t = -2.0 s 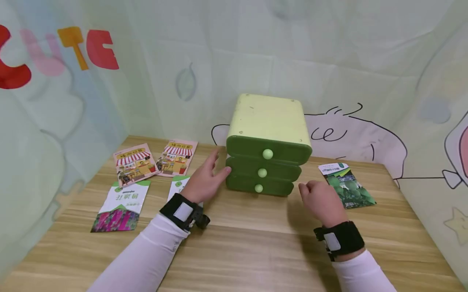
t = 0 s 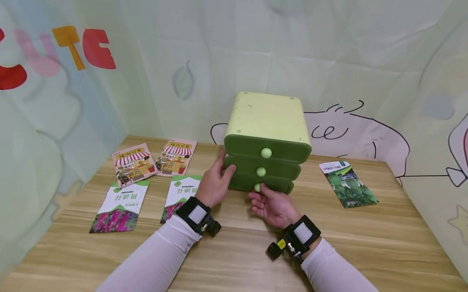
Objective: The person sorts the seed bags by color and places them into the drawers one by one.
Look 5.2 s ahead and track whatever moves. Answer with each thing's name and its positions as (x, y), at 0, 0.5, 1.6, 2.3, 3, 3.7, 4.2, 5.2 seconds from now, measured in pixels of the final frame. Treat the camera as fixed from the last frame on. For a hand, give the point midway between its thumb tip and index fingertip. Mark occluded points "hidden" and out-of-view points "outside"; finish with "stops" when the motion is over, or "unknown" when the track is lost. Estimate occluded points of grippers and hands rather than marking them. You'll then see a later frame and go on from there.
green bottom drawer with round knob: (260, 184) (259, 184) (260, 187) (260, 189) (260, 190) (260, 192) (260, 193) (258, 197)
right hand: (249, 186) (249, 187) (247, 192) (246, 196) (246, 200) (246, 203) (246, 205) (245, 213)

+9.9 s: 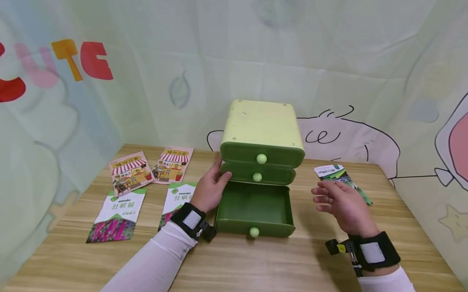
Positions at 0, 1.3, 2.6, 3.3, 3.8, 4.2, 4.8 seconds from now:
dark green seed packet: (339, 179) (339, 187) (338, 187) (339, 188) (339, 189) (343, 184) (330, 179)
right hand: (308, 181) (338, 189) (338, 195) (337, 196) (342, 193) (346, 184) (337, 181)

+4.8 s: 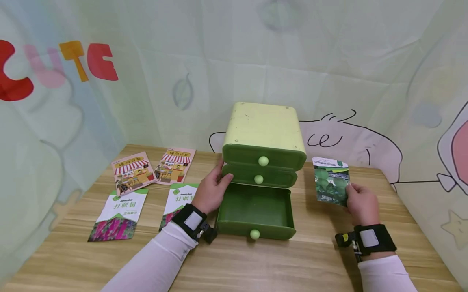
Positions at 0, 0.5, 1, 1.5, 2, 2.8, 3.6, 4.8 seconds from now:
dark green seed packet: (332, 182) (326, 180) (322, 183) (328, 196) (344, 208) (314, 218) (288, 222) (276, 214)
right hand: (339, 184) (330, 183) (318, 184) (321, 192) (330, 199) (305, 205) (288, 207) (280, 204)

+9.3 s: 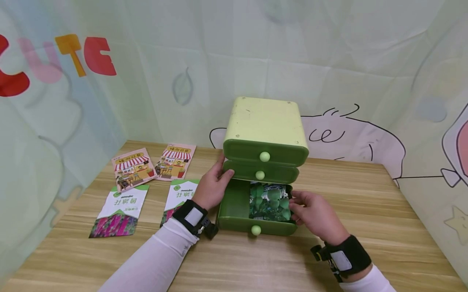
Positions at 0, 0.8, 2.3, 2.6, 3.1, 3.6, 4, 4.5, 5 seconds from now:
right hand: (280, 197) (281, 196) (266, 215) (258, 232) (251, 244) (249, 246) (248, 245) (249, 239) (249, 236)

